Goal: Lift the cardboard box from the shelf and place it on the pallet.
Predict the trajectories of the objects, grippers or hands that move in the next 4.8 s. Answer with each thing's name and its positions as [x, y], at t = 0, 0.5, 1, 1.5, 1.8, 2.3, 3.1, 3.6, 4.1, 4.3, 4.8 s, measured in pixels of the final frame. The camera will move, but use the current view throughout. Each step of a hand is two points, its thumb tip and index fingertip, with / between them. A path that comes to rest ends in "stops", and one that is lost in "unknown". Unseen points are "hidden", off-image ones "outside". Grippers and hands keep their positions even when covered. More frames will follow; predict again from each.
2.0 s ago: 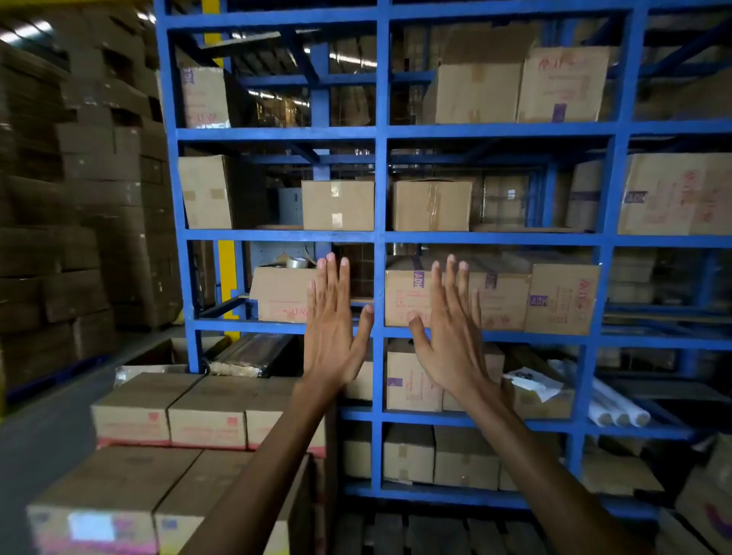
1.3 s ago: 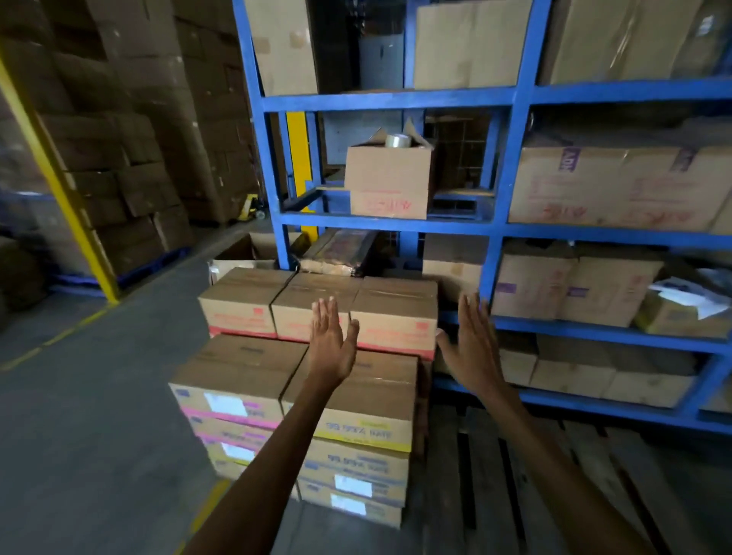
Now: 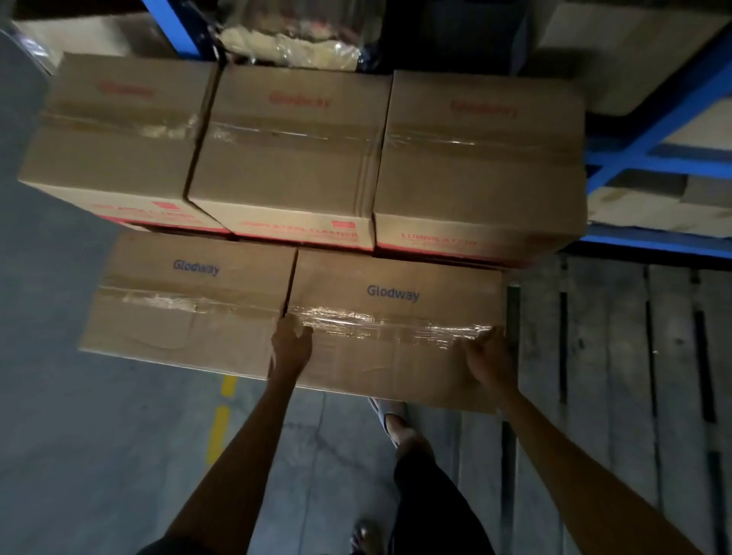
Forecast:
Glodway cardboard box with yellow stripe: [391, 330] [387, 332] [413, 349] [573, 455] outside outside [688, 306] [690, 303] stops
left hand: [309, 332]/[294, 324] [330, 322]/[294, 318] [345, 356]/[292, 340] [495, 516]/[385, 478] outside/[592, 494] outside/[680, 373] [685, 296]/[653, 294] [679, 299]/[656, 295] [707, 311]/[685, 310] [643, 368]/[601, 364] outside
right hand: [459, 338]/[491, 335] [459, 336]/[495, 327] [503, 371]/[533, 357] outside outside outside outside outside outside outside/[729, 357] outside/[325, 484]

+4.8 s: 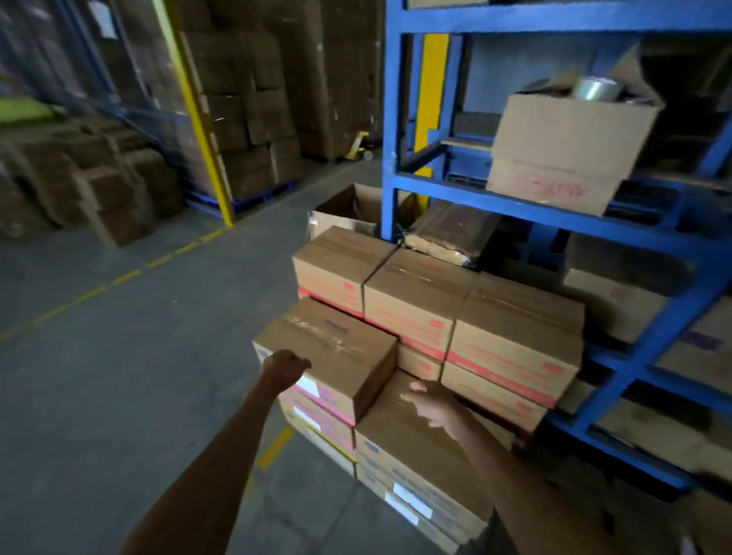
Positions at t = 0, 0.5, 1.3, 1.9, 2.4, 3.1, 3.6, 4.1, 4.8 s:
Glodway cardboard box with pink stripe: [328, 355] [328, 355] [336, 374] [334, 384] [354, 416] outside outside [652, 532] [609, 491]
left hand: [310, 364]/[303, 370] [265, 346]/[259, 346] [281, 317]/[265, 313] [287, 324]/[275, 326] [286, 357]/[274, 355] [441, 474]/[422, 460] [554, 463]/[524, 458] [598, 462]/[568, 466] [573, 450]/[547, 444]
right hand: [400, 392]/[410, 384] [354, 352]/[369, 355] [353, 342]/[367, 360] [364, 362]/[377, 381] [381, 417]/[406, 451] outside outside outside [692, 512]/[711, 522]

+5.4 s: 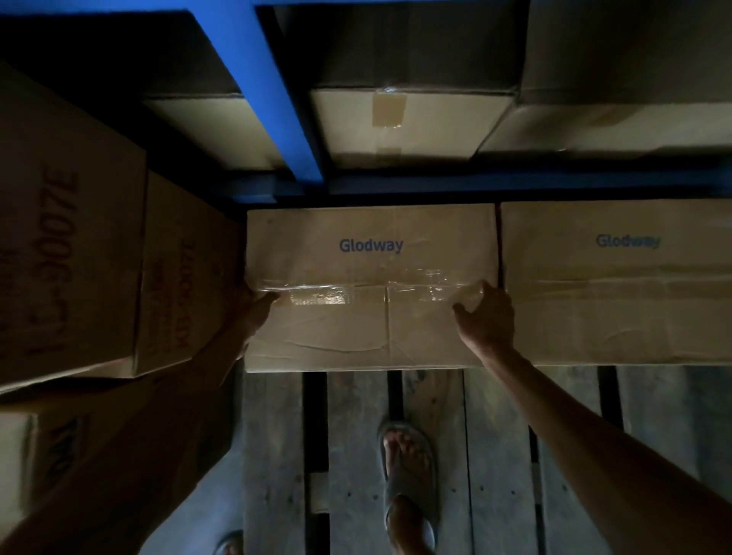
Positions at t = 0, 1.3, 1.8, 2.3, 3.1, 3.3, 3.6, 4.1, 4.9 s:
Glodway cardboard box with pink stripe: [372, 288] [332, 307] stops
Glodway cardboard box with blue print: [40, 458] [60, 429] [84, 422] [102, 477] [546, 431] [581, 371] [618, 301] [594, 258] [588, 264]
left hand: [283, 290]/[255, 279] outside outside outside outside/[297, 521] [599, 455]/[443, 424] [701, 322]/[538, 306] [657, 246]/[554, 237] [640, 270]/[550, 260]
right hand: [453, 303]/[480, 286] outside/[26, 505] outside/[67, 476] outside outside outside outside outside outside

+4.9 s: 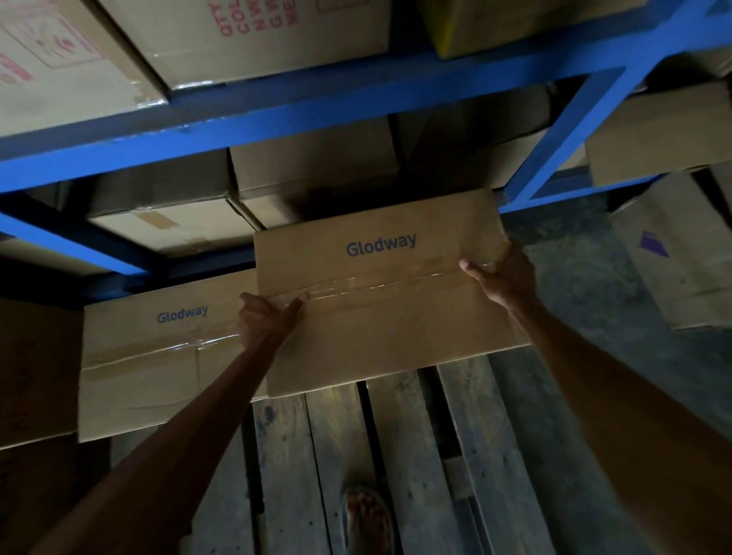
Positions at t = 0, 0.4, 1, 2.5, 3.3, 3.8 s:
Glodway cardboard box with blue print: [389, 292] [401, 290] [414, 283] stops
left hand: [306, 295]/[256, 300] [277, 326]/[248, 326] unknown
right hand: [459, 264]/[500, 252] [438, 304]/[475, 278] unknown

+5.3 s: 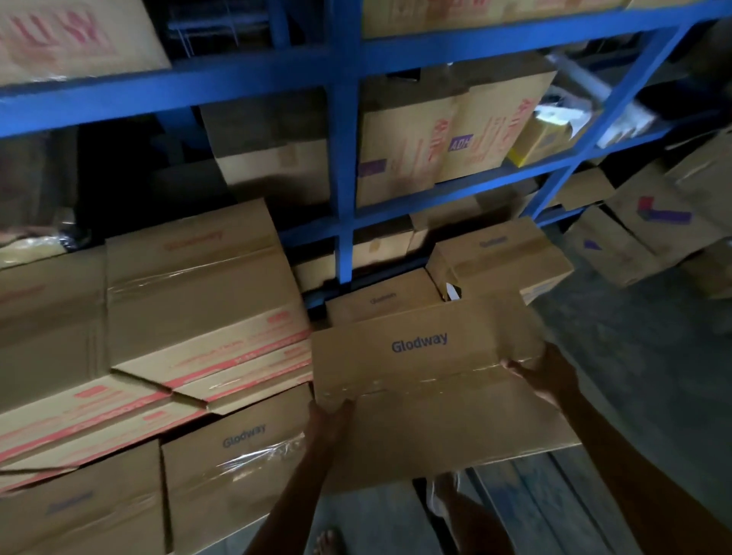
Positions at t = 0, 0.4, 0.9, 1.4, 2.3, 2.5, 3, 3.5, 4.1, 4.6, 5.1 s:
Glodway cardboard box with pink stripe: [435, 389] [431, 349] [402, 316] [394, 298] stops
creased Glodway cardboard box: [238, 469] [238, 469] [238, 469] [238, 469] [238, 469] [238, 469] [257, 459] [260, 459] [382, 454] [495, 386] [520, 360]
left hand: [355, 396]/[325, 398] [383, 354]/[367, 357] [364, 317]/[338, 329] [359, 296]/[332, 310] [347, 366]/[342, 371] [287, 424]/[284, 432] [196, 485]/[171, 504] [206, 478]/[170, 499] [329, 469]/[292, 496] [467, 388]/[449, 413] [504, 354]/[481, 374]
right hand: [499, 363]/[536, 347] [473, 319]/[493, 307] [437, 286]/[458, 287] [431, 276]/[454, 269] [396, 352]/[397, 340] [347, 397]/[350, 378] [290, 430]/[320, 402] [292, 432]/[320, 428] [416, 422]/[441, 408] [530, 353]/[547, 344] [557, 330]/[569, 326]

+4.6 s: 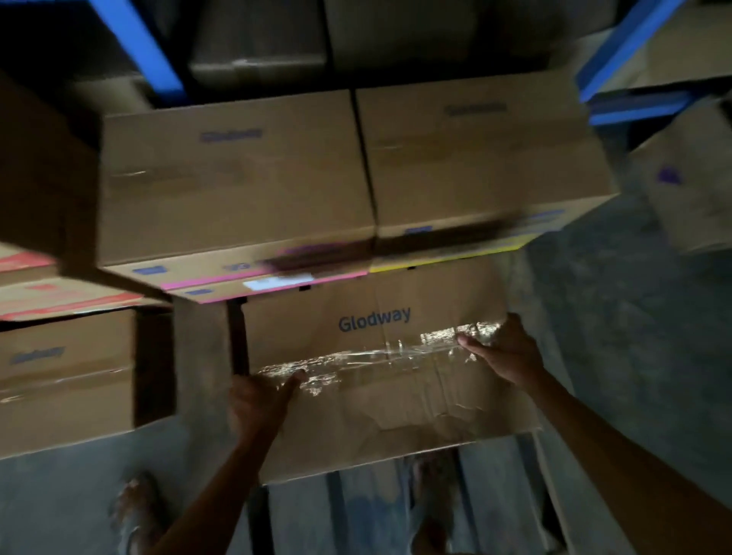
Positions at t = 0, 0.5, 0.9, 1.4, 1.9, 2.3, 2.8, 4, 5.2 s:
creased Glodway cardboard box: [389, 368] [471, 329] [472, 315] [466, 315] [483, 306] stops
left hand: [306, 370]/[270, 401] [421, 320]/[375, 343] [433, 306]/[389, 317] [432, 301]/[393, 314] [347, 344]/[322, 355] outside outside outside outside
right hand: [456, 334]/[504, 322] [540, 300]/[567, 297] [537, 287]/[567, 281] [537, 288]/[578, 277] [404, 349]/[426, 330] outside/[43, 451] outside outside outside

